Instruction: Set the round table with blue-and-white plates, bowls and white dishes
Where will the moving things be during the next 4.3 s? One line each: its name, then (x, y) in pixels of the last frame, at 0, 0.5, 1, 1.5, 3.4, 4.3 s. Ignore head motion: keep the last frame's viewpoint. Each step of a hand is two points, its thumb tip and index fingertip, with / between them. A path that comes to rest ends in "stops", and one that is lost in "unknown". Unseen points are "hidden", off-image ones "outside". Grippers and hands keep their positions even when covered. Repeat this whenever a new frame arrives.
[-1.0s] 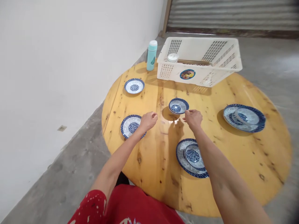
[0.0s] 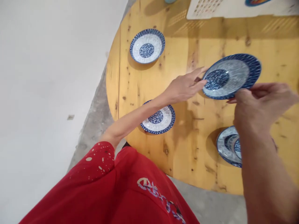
blue-and-white bowl: (231, 77) (162, 116) (158, 117) (159, 116) (153, 118) (153, 118)
blue-and-white bowl: hidden (222, 79) (222, 79) (222, 79) (211, 70) (139, 100)
left hand: (202, 81)/(209, 71) (149, 109)/(148, 115) (149, 110)/(149, 113) (149, 110)/(152, 112) (195, 76)/(197, 75) (127, 97)/(130, 100)
right hand: (237, 95)/(234, 89) (167, 127)/(170, 125) (162, 128)/(168, 127) (163, 127)/(168, 127) (209, 84)/(211, 84) (146, 107)/(147, 112)

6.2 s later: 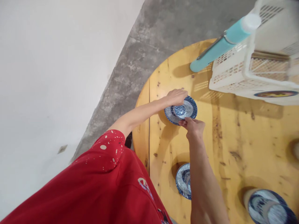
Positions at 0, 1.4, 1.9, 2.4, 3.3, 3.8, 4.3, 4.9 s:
blue-and-white bowl: (183, 110) (183, 109) (183, 109) (185, 108) (189, 106) stops
right hand: (184, 119)/(186, 120) (185, 119)/(185, 120) (186, 118)/(184, 121) (190, 123)/(189, 126) (179, 153)/(175, 151) (176, 171)/(169, 168) (175, 174)/(169, 169) (173, 192)/(165, 186)

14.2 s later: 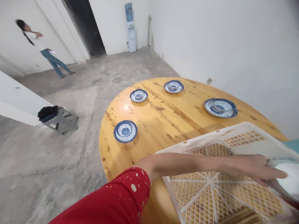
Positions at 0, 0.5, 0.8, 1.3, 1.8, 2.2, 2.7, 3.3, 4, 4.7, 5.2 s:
stack of small white dishes: hidden (178, 167) (136, 184) (87, 184) (78, 171) (90, 175) (99, 169) (90, 122) (103, 116) (146, 109) (163, 108)

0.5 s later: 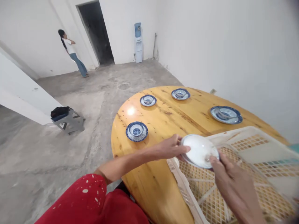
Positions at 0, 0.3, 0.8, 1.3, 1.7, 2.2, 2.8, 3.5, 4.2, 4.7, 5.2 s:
stack of small white dishes: (199, 151) (157, 171) (104, 173) (97, 161) (107, 165) (115, 161) (105, 118) (117, 113) (156, 109) (172, 109) (176, 110)
left hand: (196, 153)/(190, 147) (152, 170)/(153, 161) (107, 173)/(112, 167) (99, 161)/(104, 158) (107, 165)/(112, 160) (114, 161)/(119, 157) (106, 120)/(110, 121) (118, 115)/(122, 116) (156, 111)/(158, 113) (173, 113)/(175, 115) (177, 113)/(178, 115)

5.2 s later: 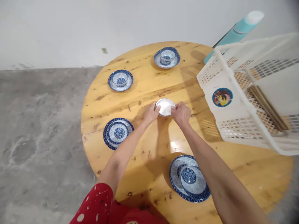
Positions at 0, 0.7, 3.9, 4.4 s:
small white dish: hidden (222, 161) hidden (224, 176)
small white dish: hidden hidden (167, 106) (163, 126)
left hand: (160, 106)/(161, 106) (156, 114)/(154, 112) (157, 103)/(155, 104) (150, 103)/(150, 106)
right hand: (173, 108)/(174, 107) (228, 162)/(227, 164) (174, 111)/(173, 113) (167, 133)/(167, 136)

